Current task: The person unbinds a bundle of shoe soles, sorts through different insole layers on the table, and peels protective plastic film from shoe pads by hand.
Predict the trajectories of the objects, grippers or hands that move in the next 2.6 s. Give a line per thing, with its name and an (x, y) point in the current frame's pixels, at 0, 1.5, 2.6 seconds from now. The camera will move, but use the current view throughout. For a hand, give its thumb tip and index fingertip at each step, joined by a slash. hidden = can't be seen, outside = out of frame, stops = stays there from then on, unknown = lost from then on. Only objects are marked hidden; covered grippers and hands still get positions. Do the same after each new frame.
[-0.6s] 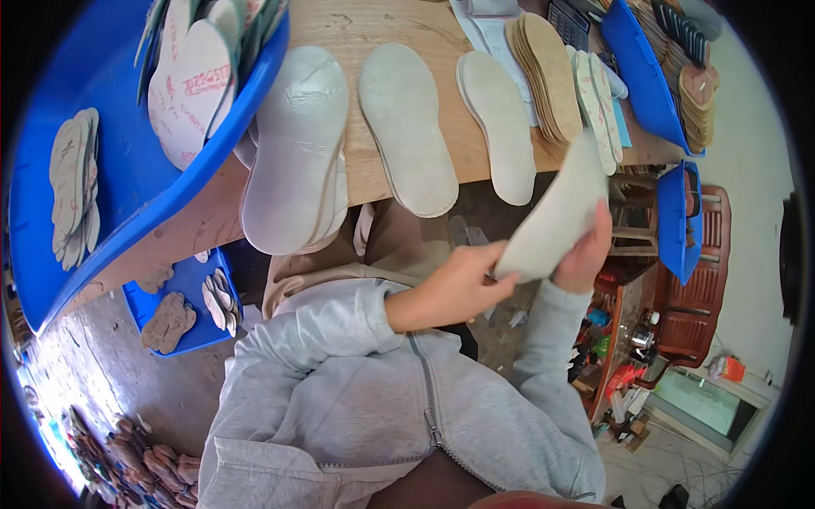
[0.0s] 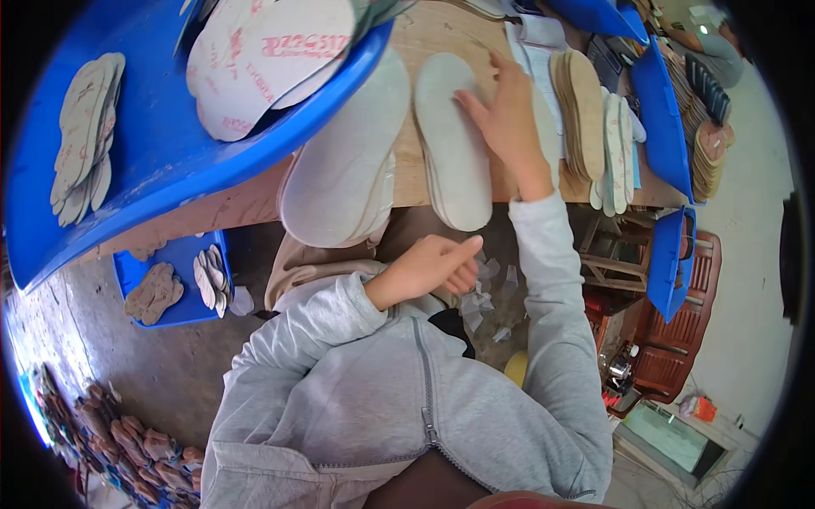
pale grey-white insole: (545, 125) (534, 154) (534, 154)
glossy pale grey insole: (346, 153) (455, 226) (528, 276)
left hand: (475, 245)/(472, 269) (363, 161)/(452, 163) (501, 290)/(538, 265)
right hand: (471, 86)/(495, 53) (568, 294)/(565, 286) (534, 298)/(524, 288)

